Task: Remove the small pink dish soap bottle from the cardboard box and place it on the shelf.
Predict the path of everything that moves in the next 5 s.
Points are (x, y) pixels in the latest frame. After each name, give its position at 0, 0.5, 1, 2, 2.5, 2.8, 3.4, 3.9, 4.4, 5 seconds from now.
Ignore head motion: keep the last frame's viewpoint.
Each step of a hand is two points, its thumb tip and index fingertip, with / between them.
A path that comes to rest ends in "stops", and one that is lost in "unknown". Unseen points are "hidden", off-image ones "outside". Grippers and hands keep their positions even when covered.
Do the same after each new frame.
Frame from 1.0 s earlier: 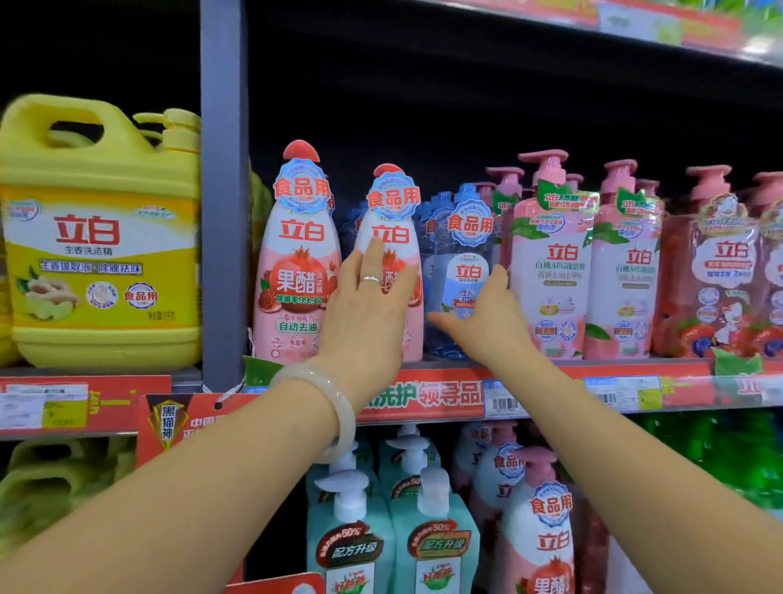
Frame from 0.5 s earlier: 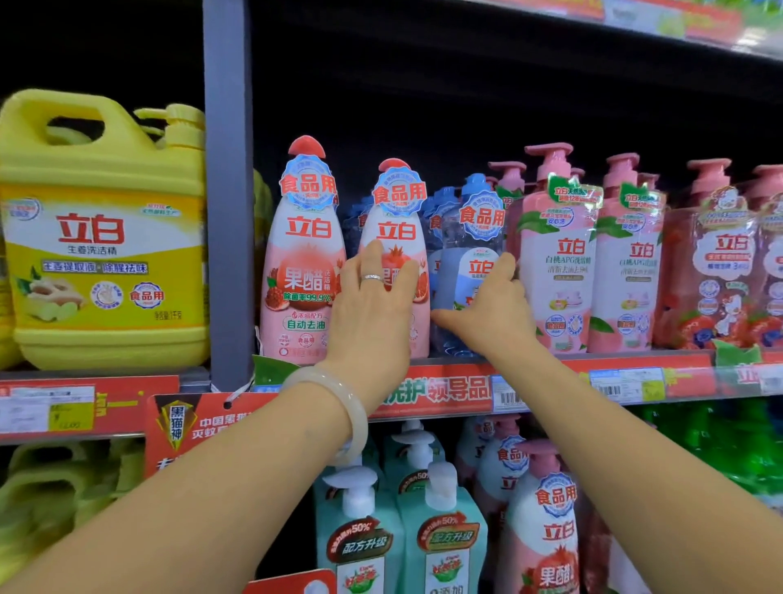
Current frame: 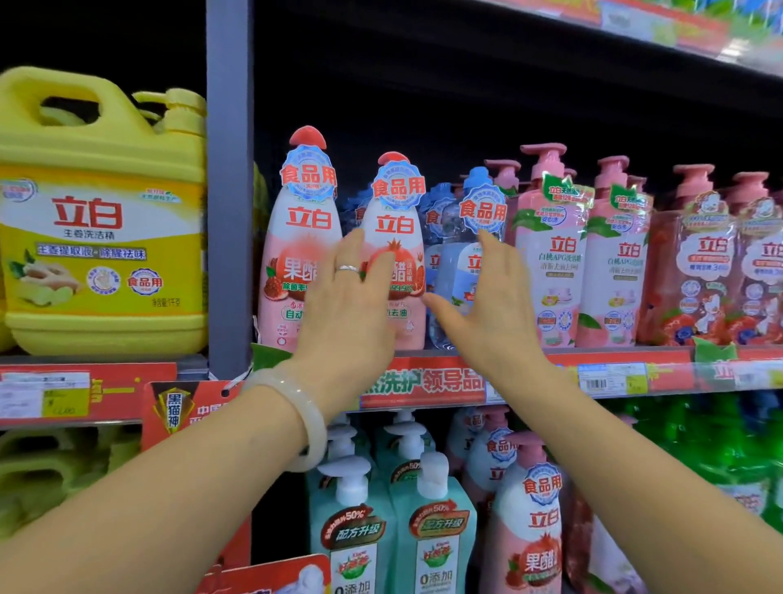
left hand: (393, 320)/(385, 245) (347, 316)/(288, 224) (334, 314)/(295, 226) (398, 327)/(388, 254) (411, 362)/(389, 318) (448, 410)/(429, 363) (541, 354)/(515, 310) (565, 334)/(523, 314) (560, 334)/(525, 313) (561, 325)/(508, 293)
right hand: (421, 295)/(476, 230) (346, 303)/(420, 224) (352, 299)/(412, 227) (429, 313)/(500, 253) (481, 360)/(499, 312) (478, 370)/(492, 328) (576, 322)/(582, 294) (567, 320)/(566, 305) (566, 322)/(563, 295) (583, 311)/(633, 259)

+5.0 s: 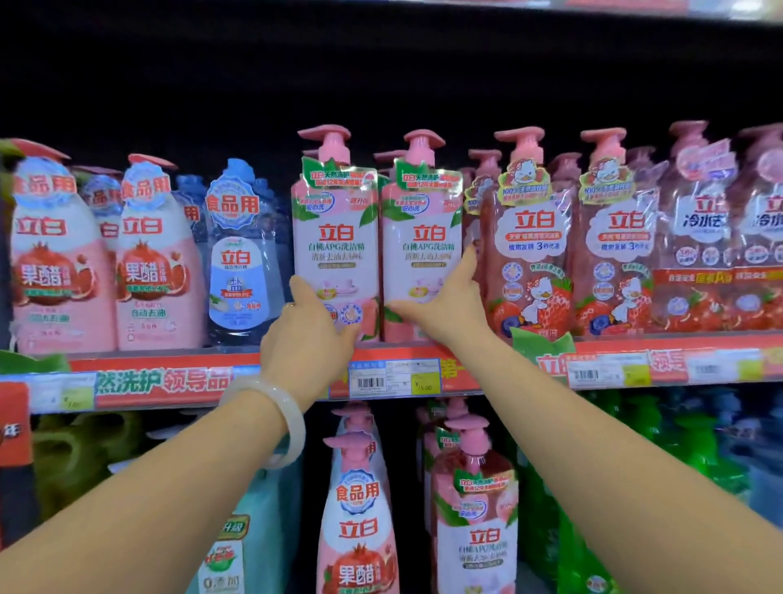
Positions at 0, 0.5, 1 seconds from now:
left hand: (356, 318)/(301, 286) (350, 319)/(307, 300) (352, 319)/(310, 302)
right hand: (371, 301)/(464, 241) (388, 301)/(472, 244) (389, 303)/(472, 243)

